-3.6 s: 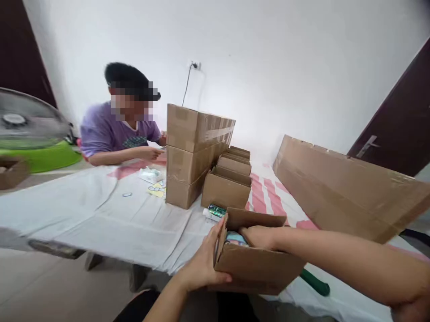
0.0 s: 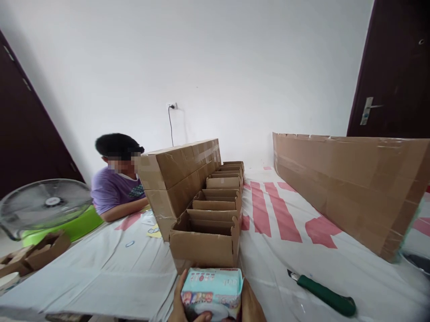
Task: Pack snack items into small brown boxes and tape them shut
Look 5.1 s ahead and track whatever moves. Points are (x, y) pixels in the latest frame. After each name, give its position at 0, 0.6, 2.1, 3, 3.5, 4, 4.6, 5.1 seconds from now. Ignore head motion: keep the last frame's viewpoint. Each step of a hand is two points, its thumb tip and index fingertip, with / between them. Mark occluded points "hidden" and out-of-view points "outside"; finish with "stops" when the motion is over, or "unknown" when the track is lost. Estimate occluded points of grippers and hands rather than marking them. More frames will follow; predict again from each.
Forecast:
small brown cardboard box: (204, 242) (210, 227) (214, 204) stops
light blue and pink packet: (212, 293) (220, 270) (217, 232) (213, 230) stops
small brown taped box: hidden hidden (152, 257) (157, 256) (187, 272) (231, 271) (234, 275) (233, 281)
green utility knife: (322, 293) (322, 293) (322, 293) (322, 293) (322, 293) (322, 293) (282, 240) (220, 251)
right hand: outside/(228, 274) (234, 311)/(245, 270) outside/(223, 293) outside/(220, 303) outside/(237, 271) (271, 298)/(273, 268) (289, 245)/(281, 237) (225, 252)/(222, 251)

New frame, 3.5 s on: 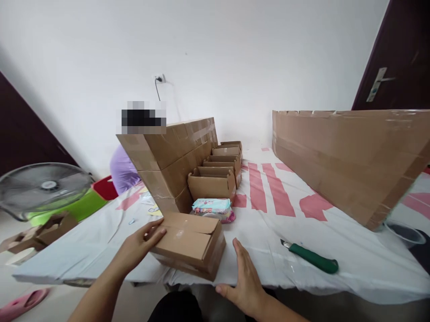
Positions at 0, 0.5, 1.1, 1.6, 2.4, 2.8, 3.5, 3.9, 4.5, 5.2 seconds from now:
small brown taped box: (189, 244) (229, 242) (232, 246) (231, 250) (232, 246) (232, 246) (231, 249) stops
green utility knife: (310, 257) (310, 257) (279, 215) (217, 226) (276, 230) (301, 242) hidden hidden (329, 262) (329, 262)
left hand: (165, 227)/(164, 221) (196, 235)/(201, 224) stops
right hand: (218, 289)/(235, 242) (266, 263)/(268, 239) (284, 220)/(277, 213) (222, 227)/(220, 226) (279, 227)/(273, 226) (300, 243)/(294, 236) (237, 244)/(221, 245) (225, 239)/(227, 244) (239, 210)/(234, 206) (233, 230)/(224, 232)

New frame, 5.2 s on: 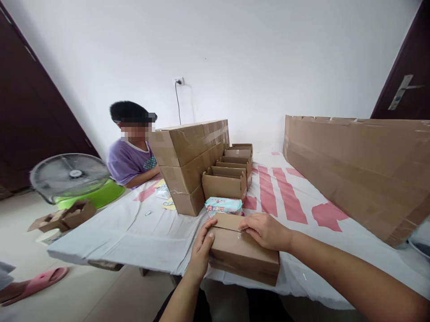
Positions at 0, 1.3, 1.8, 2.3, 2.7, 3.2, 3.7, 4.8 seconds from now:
small brown taped box: (244, 250) (241, 249) (243, 252) (246, 258) (248, 259) (245, 250) (231, 227) (230, 229)
white and yellow packet: hidden (259, 256) (259, 256) (259, 256) (258, 263) (258, 250) (240, 195) (240, 170)
left hand: (212, 231)/(215, 221) (206, 250)/(202, 246) (215, 284)/(222, 286) (225, 277)/(213, 273) (224, 258)/(230, 246) (224, 235)/(226, 243) (216, 183)/(212, 189) (231, 187)/(226, 177)
right hand: (248, 230)/(239, 230) (291, 240)/(285, 243) (267, 285)/(255, 263) (291, 297)/(295, 281) (294, 295)/(297, 284) (280, 274)/(280, 259) (253, 221)/(257, 203) (251, 180)/(250, 175)

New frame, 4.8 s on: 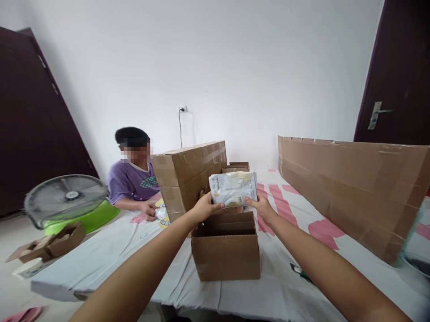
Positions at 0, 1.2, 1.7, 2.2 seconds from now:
white and yellow packet: (233, 190) (254, 275) (248, 274) hidden
left hand: (226, 205)/(222, 195) (238, 298)/(239, 275) (204, 285)/(199, 263) (204, 287)/(198, 266)
right hand: (244, 198)/(244, 194) (269, 290)/(272, 277) (260, 285)/(267, 277) unknown

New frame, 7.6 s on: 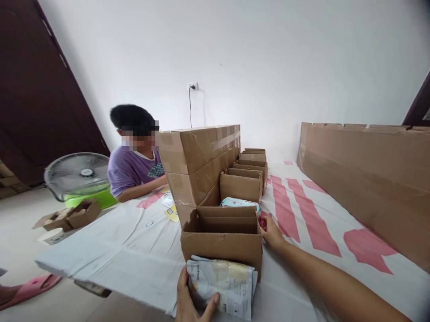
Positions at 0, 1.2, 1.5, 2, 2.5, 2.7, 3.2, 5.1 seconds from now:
small brown taped box: (222, 238) (236, 213) stops
white and yellow packet: (221, 287) (229, 246) (227, 247) (227, 244) (227, 245) (228, 245) (227, 245) (220, 248)
left hand: (207, 287)/(184, 267) (222, 243)/(208, 228) (222, 248)/(216, 241) (234, 260)/(229, 249) (231, 257)/(231, 251) (232, 258)/(230, 250) (233, 262)/(231, 250) (237, 277)/(245, 262)
right hand: (258, 226)/(259, 220) (262, 225)/(259, 220) (264, 225)/(263, 220) (264, 226)/(262, 223) (265, 227)/(262, 223) (265, 227)/(262, 224) (264, 226)/(262, 225) (172, 252)/(174, 228)

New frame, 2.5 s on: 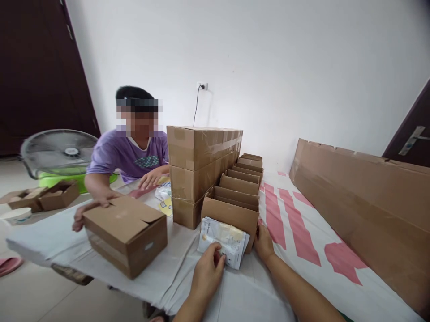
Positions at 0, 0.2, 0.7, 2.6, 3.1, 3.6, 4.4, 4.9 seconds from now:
small brown taped box: (126, 233) (126, 233) (126, 233) (155, 242) (154, 244) (154, 244) (231, 304) (255, 305)
left hand: (222, 256)/(222, 250) (223, 257)/(221, 249) (224, 260)/(222, 249) (227, 275)/(235, 262) (227, 286)/(232, 259) (228, 289)/(234, 262) (188, 311)/(191, 287) (226, 296)/(233, 275)
right hand: (255, 231)/(252, 227) (255, 231)/(252, 229) (255, 231)/(253, 229) (169, 243)/(173, 220) (160, 275)/(170, 231) (165, 268)/(170, 229) outside/(261, 273) (269, 283)/(267, 280)

